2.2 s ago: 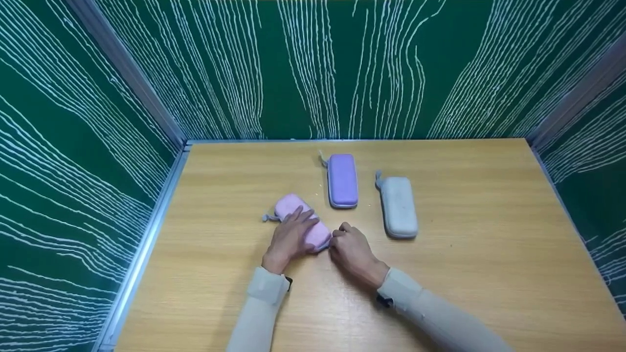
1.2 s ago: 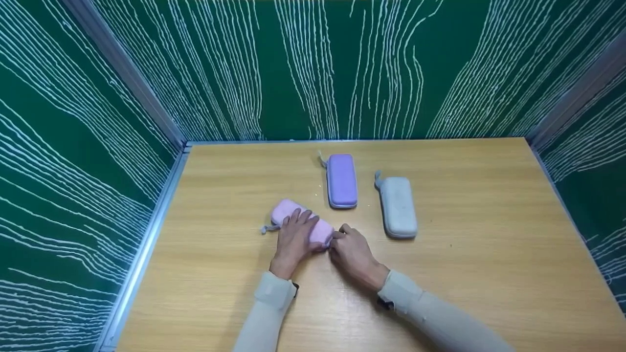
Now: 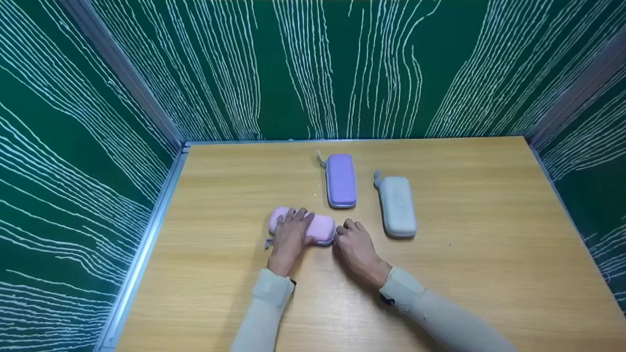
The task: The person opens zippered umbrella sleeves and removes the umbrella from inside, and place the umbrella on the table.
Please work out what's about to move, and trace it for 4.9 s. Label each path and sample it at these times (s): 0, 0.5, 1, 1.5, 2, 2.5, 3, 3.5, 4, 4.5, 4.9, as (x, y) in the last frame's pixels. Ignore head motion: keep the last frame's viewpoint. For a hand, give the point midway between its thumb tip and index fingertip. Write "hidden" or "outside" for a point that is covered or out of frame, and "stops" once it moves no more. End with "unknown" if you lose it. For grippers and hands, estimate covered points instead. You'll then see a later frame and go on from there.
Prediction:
right hand: (352, 236) (352, 237) (351, 237) (353, 234) (353, 236) (351, 238) (346, 240) (344, 240) (341, 242) (335, 243) (332, 245)

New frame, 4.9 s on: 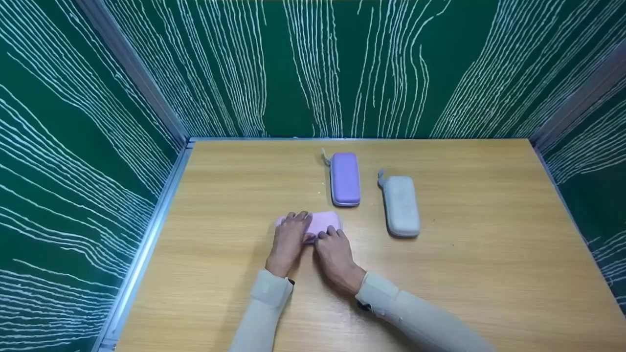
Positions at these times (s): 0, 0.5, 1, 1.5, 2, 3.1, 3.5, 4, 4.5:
left hand: (325, 224) (325, 222) (323, 221) (321, 220) (323, 222) (319, 227) (312, 227) (311, 222) (305, 218)
right hand: (335, 243) (331, 243) (326, 243) (321, 242) (324, 236) (331, 226) (329, 227) stops

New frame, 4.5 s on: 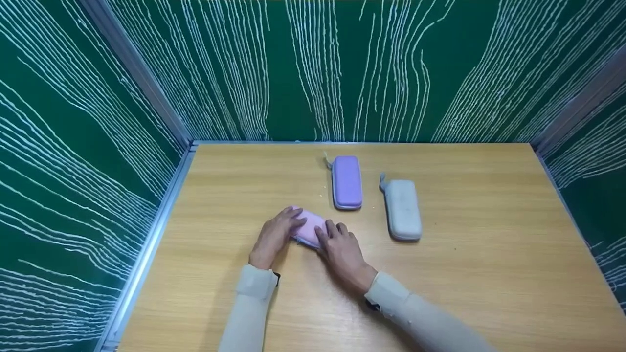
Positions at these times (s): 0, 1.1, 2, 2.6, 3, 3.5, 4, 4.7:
left hand: (306, 221) (320, 220) (323, 219) (323, 218) (324, 217) (325, 216) (325, 216) (331, 215)

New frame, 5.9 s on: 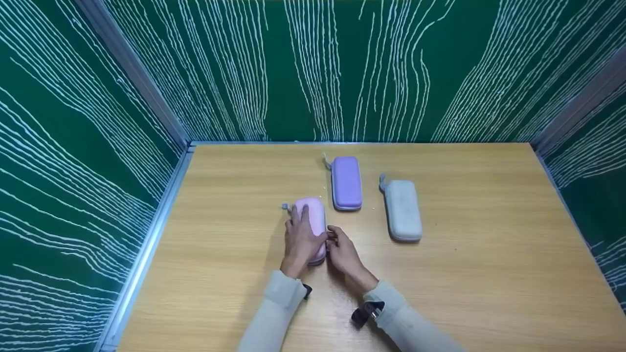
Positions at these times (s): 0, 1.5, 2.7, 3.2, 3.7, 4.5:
pink zippered umbrella case: (310, 231) (308, 229) (299, 228) stops
left hand: (329, 218) (307, 215) (284, 217) stops
right hand: (341, 232) (338, 237) (340, 231) (321, 227) (318, 227) (320, 219)

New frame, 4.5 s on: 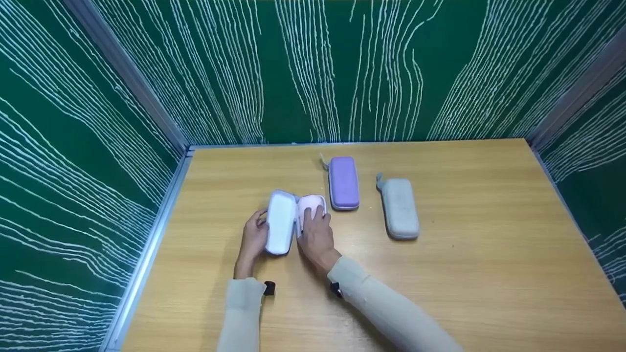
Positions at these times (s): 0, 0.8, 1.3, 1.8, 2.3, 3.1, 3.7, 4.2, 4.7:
pink zippered umbrella case: (296, 225) (292, 223) (279, 217) (265, 210) (257, 206) (252, 199) (250, 196) stops
folded pink umbrella: (311, 224) (307, 218) (311, 208) (314, 206) (313, 206) (309, 202) (307, 198) (304, 194) (303, 193)
left hand: (280, 214) (278, 211) (266, 208) (252, 200) (246, 195) (241, 188) (239, 185) stops
right hand: (317, 219) (318, 215) (322, 207) (324, 204) (323, 203) (319, 199) (316, 198) (310, 194) (309, 193)

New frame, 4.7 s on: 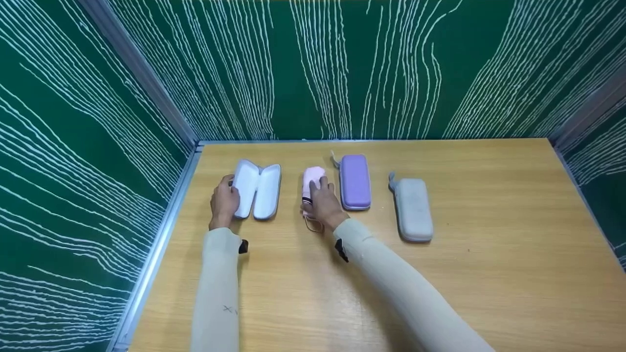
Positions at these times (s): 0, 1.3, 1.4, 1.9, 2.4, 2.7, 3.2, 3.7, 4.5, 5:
left hand: (246, 179) (298, 182) (303, 184) (332, 192) (353, 199) (363, 200) (373, 201) (377, 205) stops
right hand: (319, 192) (338, 195) (340, 195) (353, 194) (370, 194) (378, 193) (389, 191) stops

